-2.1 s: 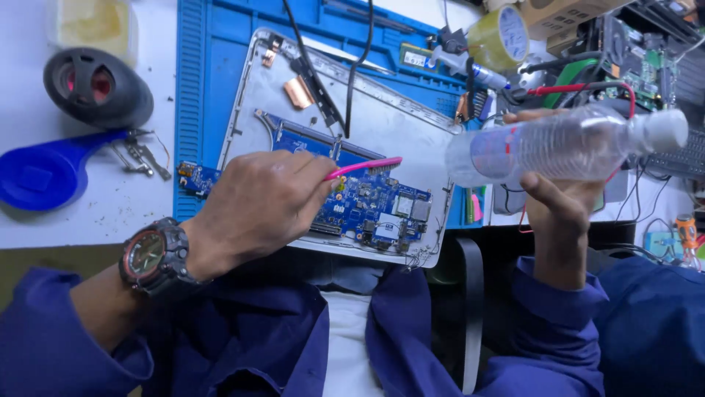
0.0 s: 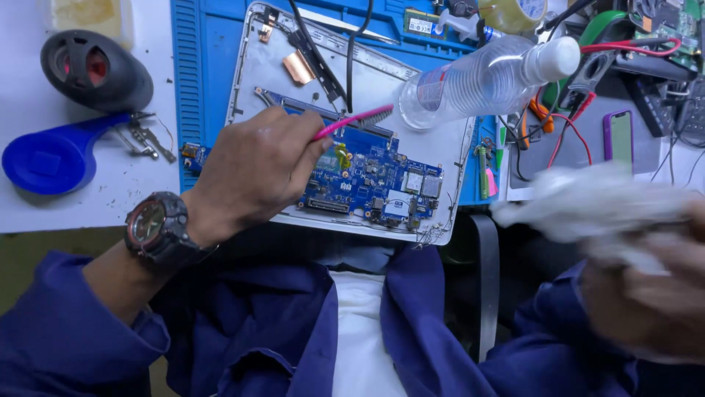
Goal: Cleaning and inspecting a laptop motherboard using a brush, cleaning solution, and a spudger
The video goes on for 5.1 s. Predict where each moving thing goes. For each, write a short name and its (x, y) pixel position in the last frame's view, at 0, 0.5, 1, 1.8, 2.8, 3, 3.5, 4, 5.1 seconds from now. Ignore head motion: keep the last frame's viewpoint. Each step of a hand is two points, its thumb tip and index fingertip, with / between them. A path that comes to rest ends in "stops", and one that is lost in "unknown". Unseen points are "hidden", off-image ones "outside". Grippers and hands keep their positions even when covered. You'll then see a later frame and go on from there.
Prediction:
pink toothbrush: (344, 122) (346, 117) (353, 127) (354, 122) (344, 115) (341, 116) (339, 111) stops
crumpled white tissue: (595, 210) (386, 160) (376, 153) (380, 152) (372, 157) (368, 162) (371, 158) (369, 160) (404, 170)
left hand: (326, 142)/(311, 141) (344, 182)/(316, 135) (333, 196)/(316, 137) (343, 186)/(319, 145) (342, 193)/(329, 106) (341, 196)/(324, 112) (340, 202)/(310, 143) stops
right hand: (549, 256)/(556, 232) (424, 175)/(395, 157) (403, 162)/(383, 154) (393, 176)/(392, 163) (390, 183)/(378, 171) (415, 184)/(383, 173) (402, 194)/(380, 171) (402, 188)/(386, 180) (407, 184)/(403, 159)

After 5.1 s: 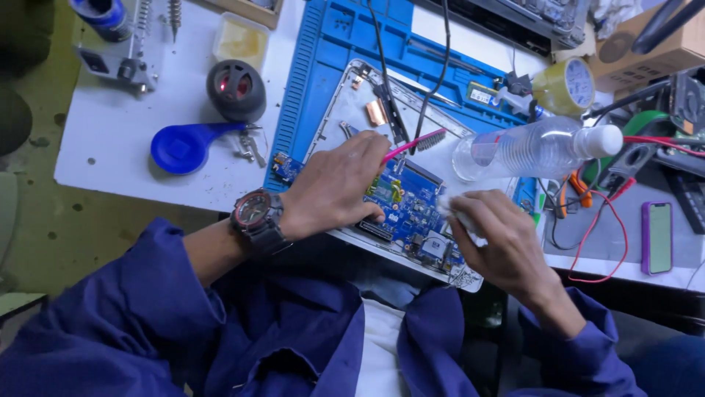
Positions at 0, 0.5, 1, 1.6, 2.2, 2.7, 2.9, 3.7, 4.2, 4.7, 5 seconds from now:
crumpled white tissue: (449, 207) (440, 205) (434, 217) (429, 222) (436, 225) (475, 217) (441, 209) (441, 206) (425, 204) (407, 204) (442, 197)
left hand: (389, 223)/(374, 171) (391, 227)/(387, 164) (390, 229)/(387, 166) (393, 227)/(390, 169) (393, 228)/(391, 165) (392, 223)/(385, 165) (393, 223)/(387, 157) (388, 219)/(385, 152) (390, 217)/(376, 162) stops
right hand: (450, 220)/(450, 197) (440, 231)/(441, 222) (441, 237)/(440, 229) (451, 230)/(436, 214) (437, 223)/(444, 227) (476, 214)/(476, 203) (442, 213)/(443, 200) (443, 210)/(445, 200) (437, 205)/(430, 207) (408, 198)/(410, 195) (446, 196)/(437, 192)

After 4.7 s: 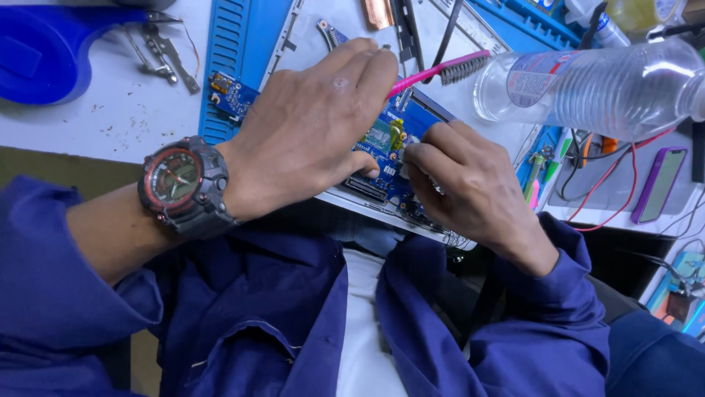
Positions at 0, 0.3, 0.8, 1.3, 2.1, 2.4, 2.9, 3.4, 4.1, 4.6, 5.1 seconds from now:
pink toothbrush: (419, 77) (421, 79) (419, 80) (418, 83) (418, 87) (416, 89) (415, 90) (412, 89) (411, 93) (412, 89) (411, 95)
crumpled white tissue: (409, 160) (461, 157) (441, 174) (434, 172) (438, 169) (438, 171) (477, 173) (441, 162) (447, 190) (436, 169) (443, 143)
left hand: (379, 174)/(367, 99) (380, 177)/(370, 99) (382, 177)/(369, 99) (379, 175)/(370, 96) (379, 178)/(382, 86) (373, 178)/(386, 84) (373, 174)/(380, 97) (373, 173)/(392, 78) (374, 176)/(392, 80) (377, 176)/(396, 75) (377, 176)/(392, 83)
right hand: (411, 152)/(415, 148) (467, 155)/(456, 150) (445, 175)/(448, 154) (431, 171)/(431, 166) (443, 175)/(442, 161) (451, 178)/(442, 166) (482, 174)/(478, 169) (450, 174)/(445, 164) (469, 183)/(462, 175) (448, 179)/(442, 174) (445, 155)/(440, 145)

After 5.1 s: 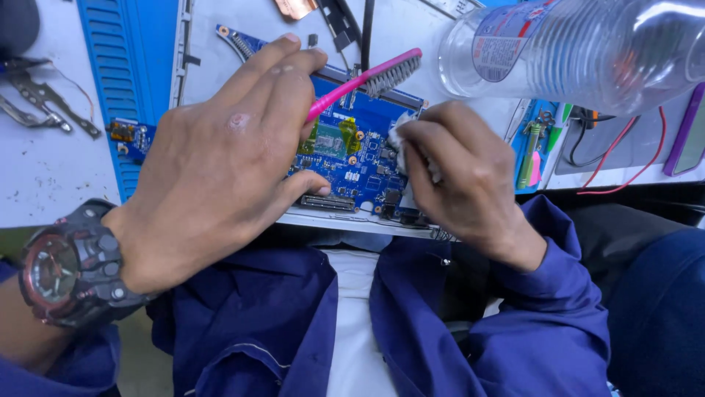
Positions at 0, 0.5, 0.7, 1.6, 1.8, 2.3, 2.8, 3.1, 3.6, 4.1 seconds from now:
pink toothbrush: (344, 89) (344, 86) (340, 93) (345, 92) (344, 94) (348, 97) (345, 102) (334, 127) (238, 159) (237, 160)
clear plastic bottle with white cap: (573, 52) (573, 52) (573, 52) (573, 52) (573, 52) (573, 52) (573, 52) (588, 44) (500, 218) (403, 233)
crumpled white tissue: (401, 135) (414, 172) (426, 164) (385, 144) (388, 157) (384, 140) (536, 147) (571, 109) (567, 93) (567, 93)
left hand: (328, 189)/(312, 82) (327, 188)/(319, 61) (329, 202)/(315, 67) (308, 223)/(307, 91) (308, 215)/(309, 76) (312, 221)/(309, 74) (328, 242)/(314, 82) (340, 194)/(303, 100) (224, 194)/(204, 189) (205, 180)/(211, 176)
right hand: (404, 150)/(397, 139) (434, 159)/(414, 146) (424, 176)/(420, 146) (367, 144)/(376, 162) (355, 173)/(376, 184) (359, 165)/(359, 170) (532, 148)/(524, 155) (560, 110)/(645, 60) (442, 244)/(536, 154) (408, 246)/(400, 185)

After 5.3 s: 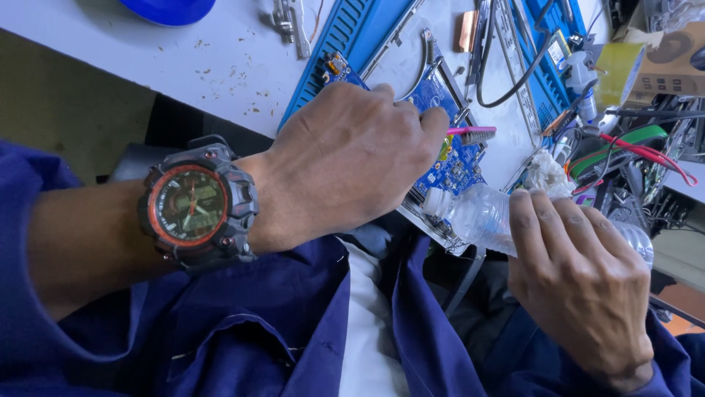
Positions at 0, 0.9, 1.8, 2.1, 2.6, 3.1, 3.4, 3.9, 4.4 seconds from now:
pink toothbrush: (457, 131) (474, 132) (538, 238) (547, 219) (453, 196) (449, 190) (457, 203) (454, 198) (446, 191)
clear plastic bottle with white cap: (507, 221) (644, 178) (538, 138) stops
left hand: (415, 135)/(413, 140) (450, 147)/(422, 143) (574, 272)/(584, 255) (498, 265)/(539, 208) (406, 204)/(477, 126) (413, 203)/(476, 129) (416, 201)/(482, 130) (418, 204)/(495, 100) (414, 201)/(487, 99)
right hand: (533, 228)/(519, 197) (601, 206)/(684, 144) (512, 273)/(554, 229) (541, 239)/(557, 215) (468, 209)/(469, 194) (470, 207)/(468, 192) (473, 213)/(471, 196) (473, 209)/(468, 193) (468, 208)/(465, 193)

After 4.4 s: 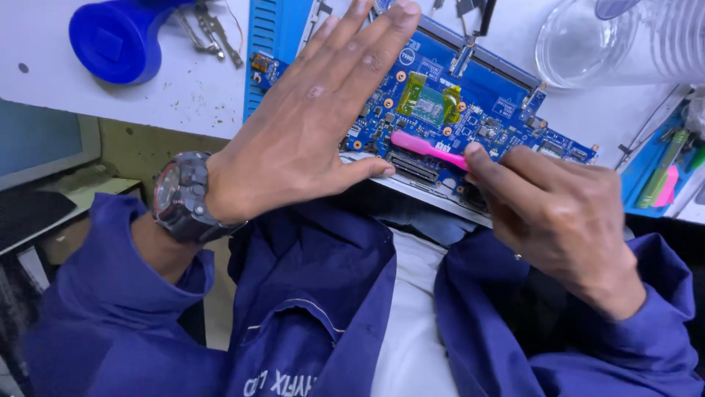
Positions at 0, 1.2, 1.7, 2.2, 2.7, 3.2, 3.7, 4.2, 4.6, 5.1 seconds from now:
pink toothbrush: (449, 157) (448, 169) (447, 160) (478, 161) (458, 165) (448, 161) (441, 163) (450, 164) (451, 167) (445, 165)
right hand: (491, 175)/(477, 155) (477, 178)/(469, 164) (485, 175)/(478, 163) (499, 170)/(491, 157) (483, 174)/(481, 165) (490, 170)/(479, 157) (507, 183)/(459, 167) (524, 187)/(471, 163) (503, 181)/(461, 166) (512, 183)/(464, 166)

